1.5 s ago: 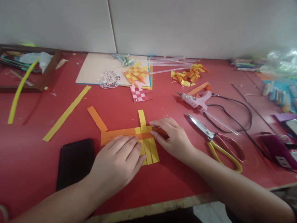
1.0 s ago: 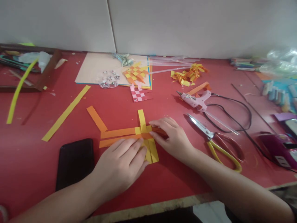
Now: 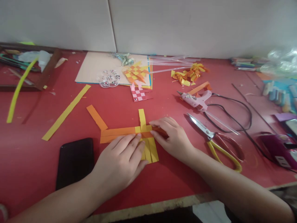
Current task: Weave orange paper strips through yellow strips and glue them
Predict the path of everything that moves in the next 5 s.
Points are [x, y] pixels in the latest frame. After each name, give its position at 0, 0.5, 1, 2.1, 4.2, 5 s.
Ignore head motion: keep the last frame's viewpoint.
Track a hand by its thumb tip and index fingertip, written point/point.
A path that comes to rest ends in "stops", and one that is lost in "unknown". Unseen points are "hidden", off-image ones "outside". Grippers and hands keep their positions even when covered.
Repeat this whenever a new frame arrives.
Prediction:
pink hot glue gun: [196, 100] [196, 100] [196, 100] [196, 100] hidden [172, 131]
left hand: [146, 157]/[144, 143] [148, 159]/[145, 141] [154, 176]/[150, 144] [152, 165]/[143, 139] [152, 167]/[142, 142] [153, 167]/[143, 142]

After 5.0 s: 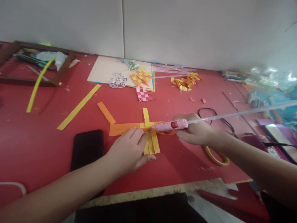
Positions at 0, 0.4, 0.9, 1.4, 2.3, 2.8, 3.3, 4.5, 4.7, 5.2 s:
pink hot glue gun: [173, 126] [172, 124] [171, 124] [169, 120] [191, 98] [190, 101] stops
left hand: [156, 156]/[147, 136] [155, 157]/[146, 134] [155, 157]/[146, 135] [155, 157]/[146, 135] [154, 158]/[146, 135] [154, 161]/[146, 135] [155, 164]/[147, 134] [155, 162]/[146, 136] [156, 162]/[146, 137] [149, 146]/[145, 138]
right hand: [180, 129]/[179, 133] [179, 128]/[174, 133] [179, 127]/[173, 133] [177, 123]/[158, 127] [200, 101]/[193, 96] [155, 110]/[158, 113] [146, 120]/[152, 121] [154, 128]/[146, 127] [156, 130]/[145, 129] [158, 131]/[147, 134]

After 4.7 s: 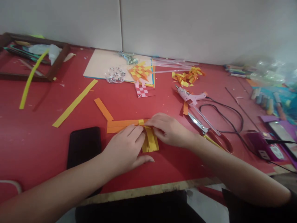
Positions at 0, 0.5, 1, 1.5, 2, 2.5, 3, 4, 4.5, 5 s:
left hand: [155, 160]/[145, 134] [147, 144]/[144, 135] [146, 143]/[145, 133] [146, 143]/[145, 129] [145, 142]/[146, 127] [146, 138]/[148, 128] [147, 139]/[151, 128] [147, 139]/[151, 130] stops
right hand: [155, 127]/[144, 126] [157, 129]/[146, 131] [157, 129]/[147, 130] [156, 128]/[147, 130] [157, 130]/[146, 128] [161, 129]/[157, 128] [155, 141]/[153, 128] [154, 131]/[153, 130] [153, 124]/[154, 125] [164, 128]/[159, 135]

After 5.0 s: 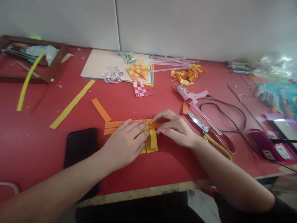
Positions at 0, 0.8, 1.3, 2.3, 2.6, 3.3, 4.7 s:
left hand: [144, 141]/[149, 133] [145, 141]/[150, 131] [145, 141]/[150, 129] [144, 141]/[151, 131] [139, 136]/[150, 127] [142, 138]/[148, 130] [142, 139]/[150, 131]
right hand: [162, 128]/[157, 136] [158, 131]/[151, 130] [159, 132]/[150, 130] [163, 133]/[154, 132] [159, 131]/[153, 130] [153, 126]/[148, 126] [153, 126]/[147, 125]

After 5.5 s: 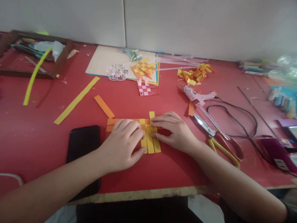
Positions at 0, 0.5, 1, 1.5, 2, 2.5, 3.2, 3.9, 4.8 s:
left hand: [144, 145]/[141, 140] [145, 142]/[141, 141] [142, 132]/[145, 125] [141, 126]/[140, 128] [137, 122]/[139, 124] [141, 133]/[137, 135] [141, 132]/[139, 133] [140, 132]/[139, 133] [142, 136]/[140, 134]
right hand: [153, 133]/[151, 125] [154, 136]/[150, 129] [154, 135]/[149, 132] [155, 135]/[146, 133] [156, 135]/[144, 133] [156, 135]/[145, 132] [152, 134]/[149, 132] [153, 136]/[145, 135] [156, 135]/[153, 134]

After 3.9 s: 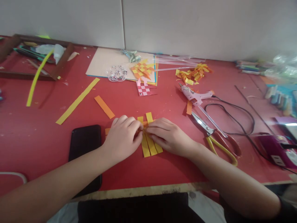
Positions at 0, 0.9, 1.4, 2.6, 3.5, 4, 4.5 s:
yellow and orange paper strip weave: [148, 136] [148, 135] [148, 135] [147, 136] [149, 136] [151, 145] [151, 145]
orange paper strip: [104, 107] [104, 107] [104, 107] hidden [107, 110] [103, 110] [146, 135]
left hand: [140, 131]/[139, 132] [142, 134]/[140, 133] [143, 140]/[141, 133] [139, 131]/[139, 131] [111, 109]/[111, 108] [111, 99]/[109, 98] [148, 125]/[140, 124]
right hand: [152, 134]/[144, 133] [155, 134]/[152, 132] [152, 137]/[149, 135] [154, 136]/[145, 135] [163, 129]/[151, 123] [169, 123]/[160, 117] [164, 149]/[155, 115]

